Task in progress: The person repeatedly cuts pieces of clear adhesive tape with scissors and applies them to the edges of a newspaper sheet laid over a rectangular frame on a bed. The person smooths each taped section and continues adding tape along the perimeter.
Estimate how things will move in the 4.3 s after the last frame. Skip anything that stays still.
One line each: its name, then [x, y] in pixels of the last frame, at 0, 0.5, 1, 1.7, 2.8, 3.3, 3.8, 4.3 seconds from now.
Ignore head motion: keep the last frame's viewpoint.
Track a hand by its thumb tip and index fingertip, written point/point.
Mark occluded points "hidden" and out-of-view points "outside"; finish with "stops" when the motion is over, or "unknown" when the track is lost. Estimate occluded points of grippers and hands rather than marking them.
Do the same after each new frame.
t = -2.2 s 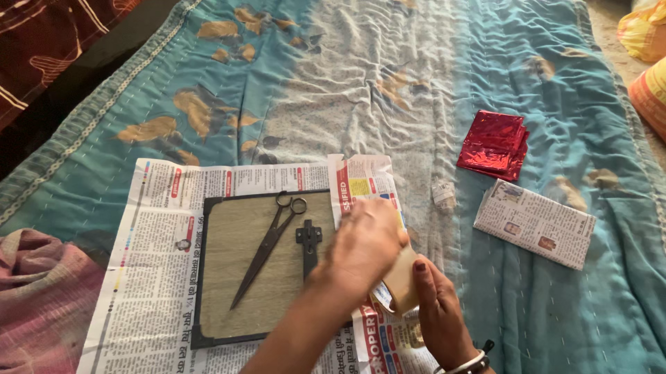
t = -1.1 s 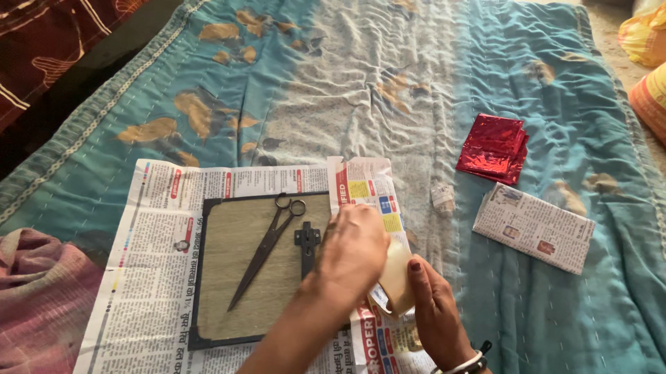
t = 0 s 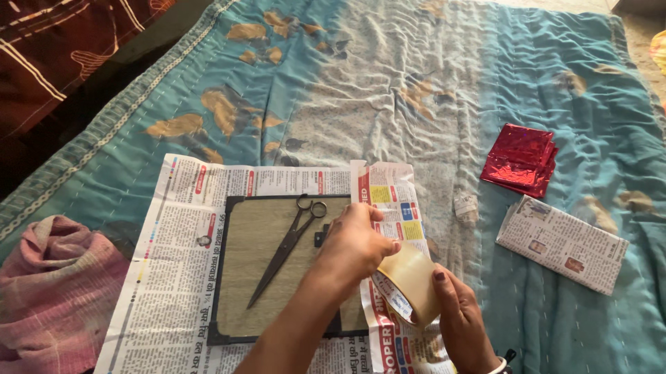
roll of clear tape: [407, 284] [406, 285] [411, 287] [403, 295] [384, 268] stops
black metal scissors: [289, 240] [289, 240] [289, 240] [289, 240] [282, 242] [257, 267] [256, 283] [264, 267]
left hand: [398, 244]/[375, 218] [405, 243]/[395, 247] [358, 228]/[359, 235] [420, 237]/[416, 233] [261, 210]/[261, 208] [216, 251]/[219, 248] [198, 253]/[190, 261] [205, 306]/[180, 287]
right hand: [440, 274]/[415, 272] [441, 275]/[413, 272] [453, 280]/[426, 282] [415, 261]/[391, 235] [413, 245]/[400, 242] [403, 239]/[390, 234] [404, 238]/[391, 230] [403, 234]/[388, 223]

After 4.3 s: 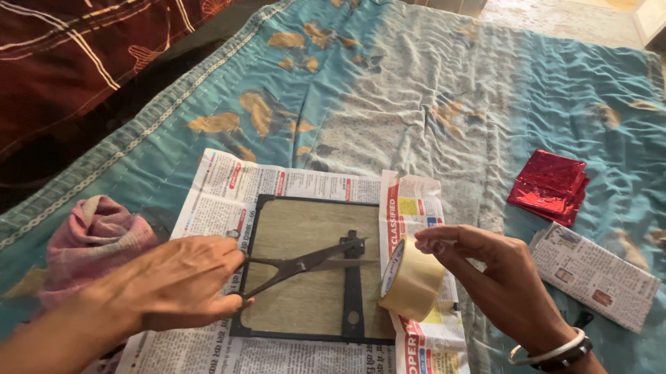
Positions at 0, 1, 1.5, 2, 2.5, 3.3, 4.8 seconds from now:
black metal scissors: [295, 267] [336, 272] [359, 274] [361, 275] [361, 275] [370, 277] [274, 251]
piece of clear tape: hidden hidden hidden hidden hidden [446, 229] [476, 281]
left hand: [241, 298]/[217, 278] [280, 297]/[252, 274] [302, 292]/[268, 277] [302, 289]/[270, 284] [295, 279]/[262, 287] [306, 288]/[271, 287] [262, 211]/[260, 210]
right hand: [439, 249]/[423, 236] [438, 255]/[422, 241] [434, 258]/[420, 243] [435, 258]/[420, 241] [435, 258]/[422, 242] [466, 232]/[450, 218] [497, 258]/[480, 238]

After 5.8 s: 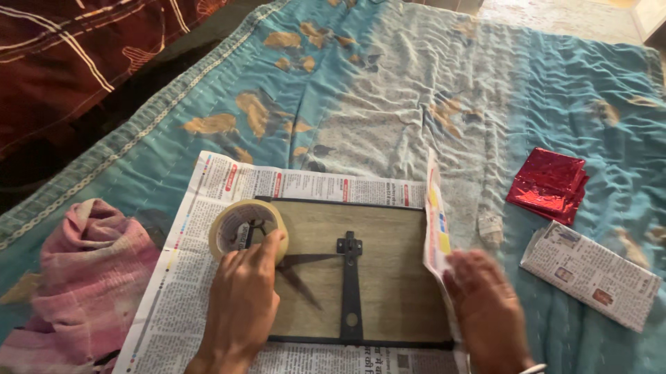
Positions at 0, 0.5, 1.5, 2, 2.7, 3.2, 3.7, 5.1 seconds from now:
piece of clear tape: [418, 275] [392, 274] [390, 280] [360, 274] [378, 255] [377, 232] [376, 212] [384, 212]
left hand: [263, 269]/[278, 229] [392, 274]/[375, 260] [384, 281]/[393, 284] [349, 258]/[355, 257] [376, 256]/[378, 243] [403, 224]/[414, 224] [376, 204]/[384, 208] [370, 215]/[378, 205]
right hand: [464, 269]/[456, 255] [401, 287]/[389, 284] [402, 288]/[391, 293] [430, 274]/[405, 265] [419, 279]/[408, 264] [399, 298]/[401, 288] [386, 290]/[395, 245] [370, 291]/[392, 218]

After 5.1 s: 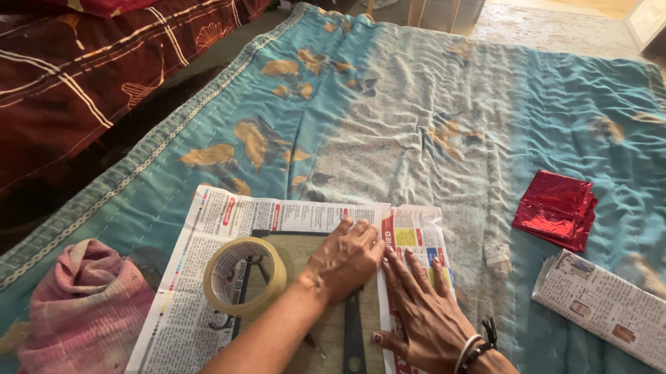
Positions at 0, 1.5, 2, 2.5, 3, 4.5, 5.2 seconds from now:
piece of clear tape: [383, 247] [371, 247] [366, 247] [367, 251] hidden hidden hidden
left hand: [368, 252]/[377, 240] [356, 230]/[352, 236] [354, 230]/[351, 225] [347, 240]/[329, 230] [370, 253]/[375, 239] [358, 279]/[350, 256] [356, 288]/[338, 258]
right hand: [371, 337]/[391, 257] [372, 341]/[385, 252] [374, 344]/[387, 252] [375, 343]/[386, 252] [374, 340]/[390, 256] [376, 298]/[361, 260] [373, 307]/[376, 253]

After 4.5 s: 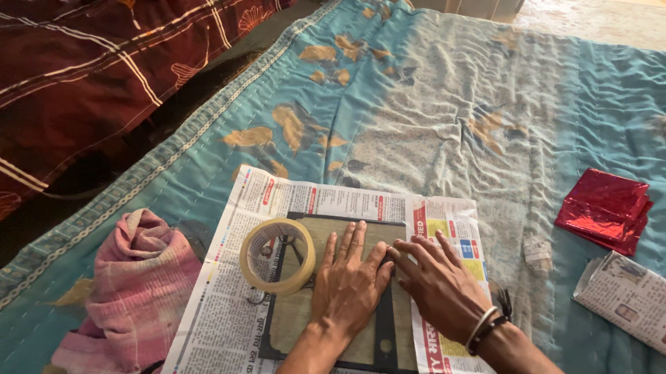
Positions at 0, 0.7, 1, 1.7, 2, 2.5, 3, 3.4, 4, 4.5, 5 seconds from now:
roll of clear tape: [278, 257] [278, 257] [284, 258] [425, 324] [436, 338] [429, 333] [435, 335] [442, 331] [430, 327] [435, 330] [441, 339]
left hand: [390, 263]/[382, 242] [389, 271]/[372, 241] [310, 294]/[295, 276] [429, 362]/[414, 303] [432, 361]/[429, 315] [431, 342]/[421, 304] [401, 309]/[419, 306] outside/[432, 339] [419, 307]/[431, 306] [422, 332]/[423, 302] outside/[430, 336]
right hand: [407, 284]/[392, 246] [404, 292]/[410, 239] [419, 322]/[428, 260] [435, 357]/[429, 309] [455, 328]/[440, 309] [465, 329]/[441, 312] [445, 356]/[431, 301] [488, 323]/[450, 301] [426, 373]/[430, 308] [455, 349]/[440, 313] [462, 346]/[446, 311]

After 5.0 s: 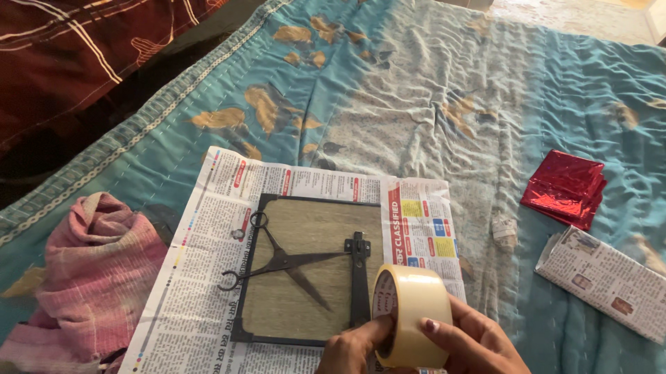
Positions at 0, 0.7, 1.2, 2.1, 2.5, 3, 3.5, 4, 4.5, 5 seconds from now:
roll of clear tape: [411, 316] [413, 301] [414, 301] [415, 297] [422, 301] [414, 314] [410, 314] stops
left hand: [404, 360]/[400, 313] [414, 356]/[406, 311] [414, 354]/[409, 307] [416, 355]/[408, 309] [389, 321]/[376, 288] [390, 337]/[391, 318] [385, 335]/[386, 318] [386, 336]/[382, 335] [391, 342]/[387, 337] [377, 321]/[378, 306]
right hand: [431, 321]/[417, 289] [440, 303]/[420, 280] [439, 298]/[423, 284] [436, 299]/[423, 280] [418, 332]/[407, 287] [408, 351]/[398, 296] [404, 347]/[396, 297] [403, 349]/[394, 301] [406, 345]/[400, 292] [404, 351]/[397, 291]

